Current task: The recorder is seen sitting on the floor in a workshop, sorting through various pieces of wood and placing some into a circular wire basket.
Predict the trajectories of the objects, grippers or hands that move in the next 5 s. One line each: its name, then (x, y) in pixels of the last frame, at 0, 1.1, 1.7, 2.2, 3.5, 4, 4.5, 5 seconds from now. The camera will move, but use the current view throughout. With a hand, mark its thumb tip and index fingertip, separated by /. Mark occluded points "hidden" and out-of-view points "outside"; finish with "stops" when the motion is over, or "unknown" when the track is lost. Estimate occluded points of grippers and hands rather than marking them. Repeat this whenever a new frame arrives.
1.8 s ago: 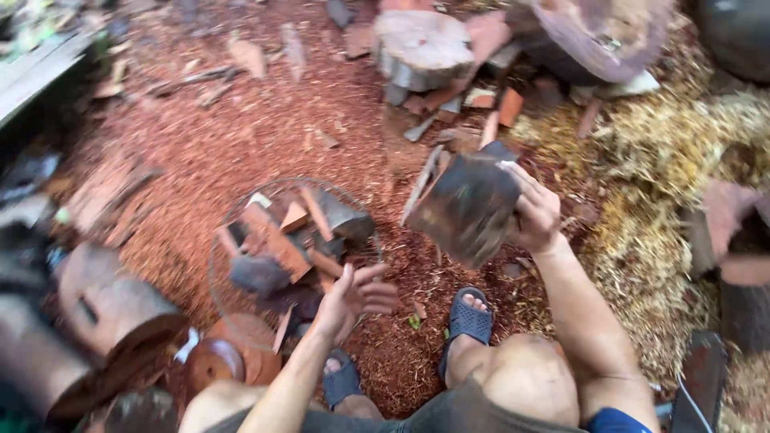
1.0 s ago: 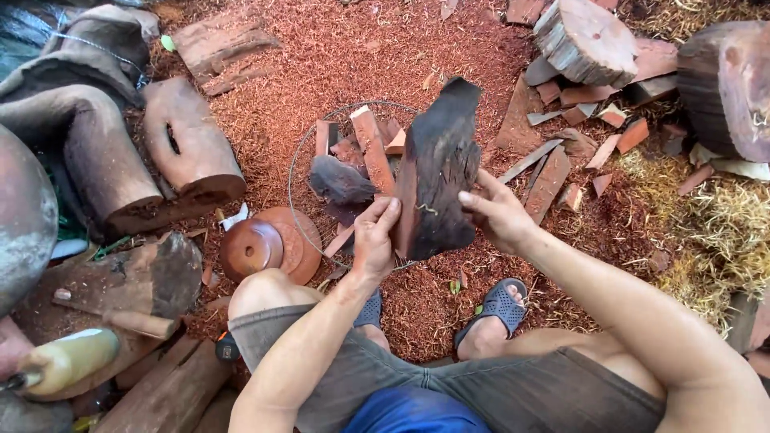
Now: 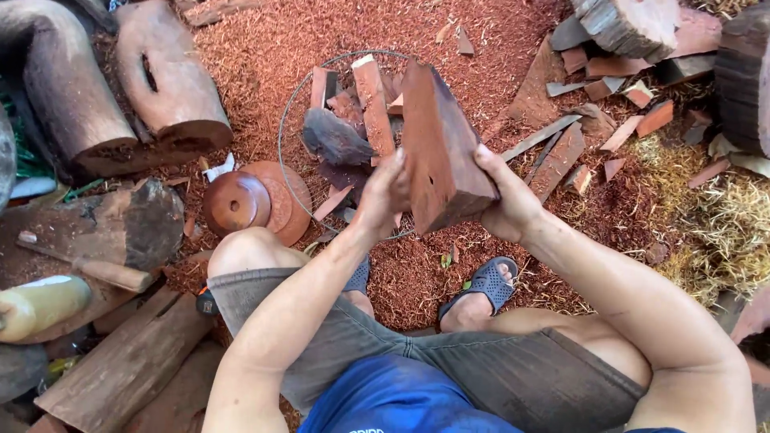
large wedge-shaped wood chunk with dark bark: (443, 150) (455, 151) (420, 181) (441, 161) (382, 161) (371, 170) (407, 151) (413, 165)
left hand: (399, 155)/(403, 144) (423, 207)/(430, 195) (395, 162)/(396, 147) (397, 161)/(397, 173) (321, 151)/(393, 117) (325, 134)/(359, 127) (372, 136)/(374, 137) (384, 144)/(377, 142)
right hand: (481, 154)/(454, 154) (498, 172)/(462, 163) (466, 184)/(436, 185) (490, 159)/(452, 163) (407, 230)/(426, 177) (415, 227)/(420, 176) (475, 163)/(423, 168) (454, 172)/(430, 164)

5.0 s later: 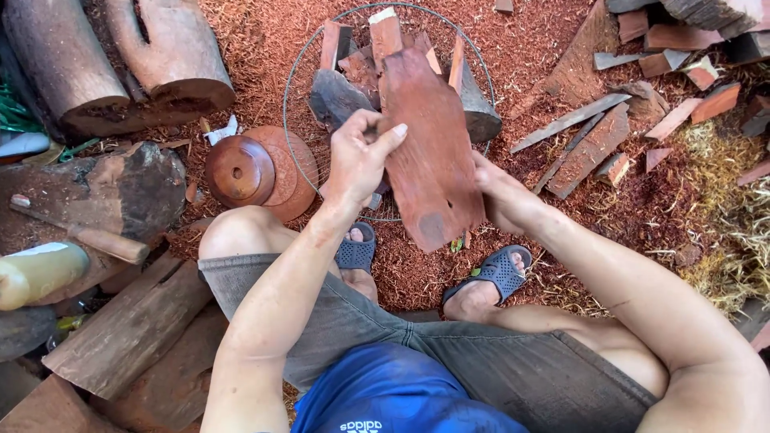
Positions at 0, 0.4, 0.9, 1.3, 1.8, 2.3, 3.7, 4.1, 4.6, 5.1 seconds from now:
large wedge-shaped wood chunk with dark bark: (431, 150) (482, 152) (452, 163) (423, 150) (410, 134) (417, 145) (432, 140) (440, 153) (473, 140) (463, 150)
left hand: (399, 125)/(392, 122) (438, 150)/(436, 127) (434, 161)/(453, 155) (400, 149)/(424, 155) (374, 128)/(408, 126) (394, 136)/(417, 132) (390, 130)/(410, 139) (423, 171)/(422, 123) (443, 157)/(435, 128) (459, 173)/(449, 155)
right hand: (478, 164)/(450, 149) (495, 142)/(455, 150) (481, 149)/(444, 159) (450, 161)/(444, 151) (450, 152)/(443, 144) (458, 146)/(443, 141) (427, 190)/(448, 129) (449, 164)/(454, 128) (492, 153)/(483, 138) (484, 154)/(486, 137)

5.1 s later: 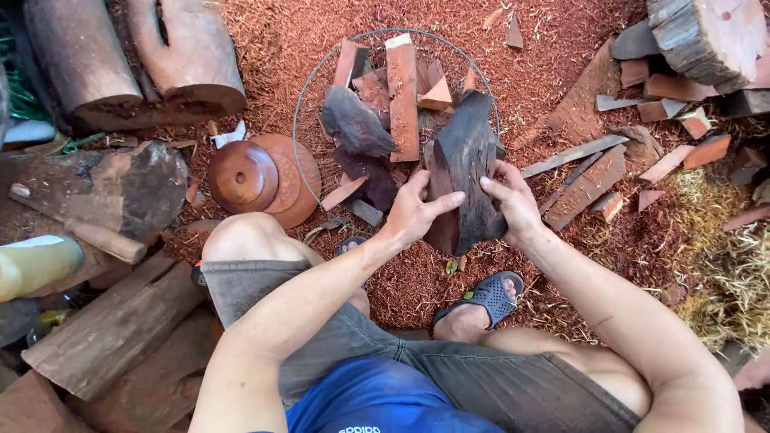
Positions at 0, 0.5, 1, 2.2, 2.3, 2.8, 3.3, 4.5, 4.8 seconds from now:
large wedge-shaped wood chunk with dark bark: (464, 174) (468, 180) (475, 188) (444, 197) (429, 170) hidden hidden hidden hidden
flat reddish wood plank: (586, 188) (586, 188) (586, 188) (586, 188) (586, 188) (586, 188) (586, 188) (608, 222) (542, 197)
thin dark-edged reddish wood stick: (569, 183) (569, 183) (569, 183) (569, 183) (569, 183) (569, 183) (569, 183) (569, 248) (524, 227)
left hand: (459, 198)/(450, 179) (451, 186)/(448, 198) (443, 188)/(453, 194) (434, 198)/(428, 180) (413, 174)/(402, 151) outside (353, 207)/(354, 157) (496, 274)/(514, 189) (486, 249)/(491, 188)
right hand: (484, 180)/(486, 163) (487, 182)/(479, 168) (490, 180)/(477, 171) (493, 177)/(485, 178) (502, 174)/(499, 171) (508, 149)/(511, 142) (662, 189)/(695, 175) (627, 252)/(645, 206) (560, 227)/(557, 193)

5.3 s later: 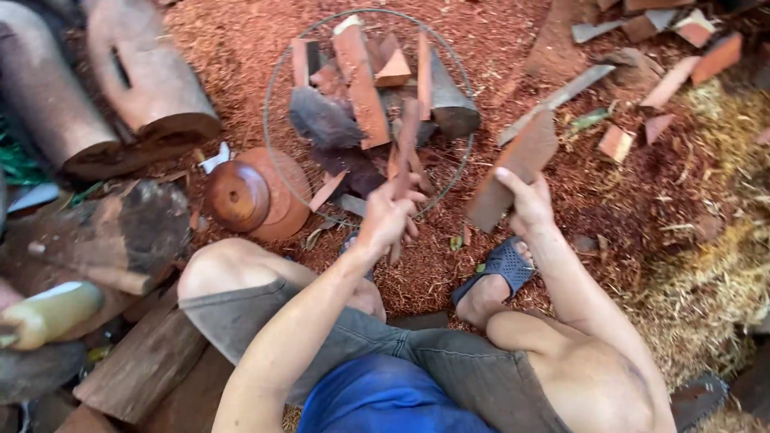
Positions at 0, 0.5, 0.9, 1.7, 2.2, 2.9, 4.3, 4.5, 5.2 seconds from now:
flat reddish wood plank: (515, 168) (483, 158) (367, 141) (291, 155) stops
thin dark-edged reddish wood stick: (404, 174) (337, 143) stops
long grey wood strip: (561, 99) (561, 99) (561, 99) (561, 99) (561, 99) (576, 108) (389, 122) stops
small wood block with bark: (616, 143) (616, 143) (616, 143) (616, 143) (616, 143) (651, 158) hidden (439, 150) (439, 150)
broad flat notched wood slab: (559, 51) (559, 51) (559, 51) (559, 51) (559, 51) (559, 51) (635, 156) (585, 170) (561, 198)
left hand: (412, 208)/(418, 179) (415, 179)/(390, 150) (353, 152)/(382, 137) (246, 145)/(252, 145) (269, 106)/(251, 83) (534, 146)/(533, 133) (441, 192)/(419, 154) (454, 181)/(428, 144) (581, 210)/(584, 174)
right hand: (497, 173)/(505, 154) (477, 175)/(487, 146) (461, 199)/(457, 171) (466, 266)/(462, 260) (540, 160)/(577, 144) (638, 158)/(639, 144) (617, 195)/(567, 183) (581, 201)/(533, 186) (560, 211)/(536, 199)

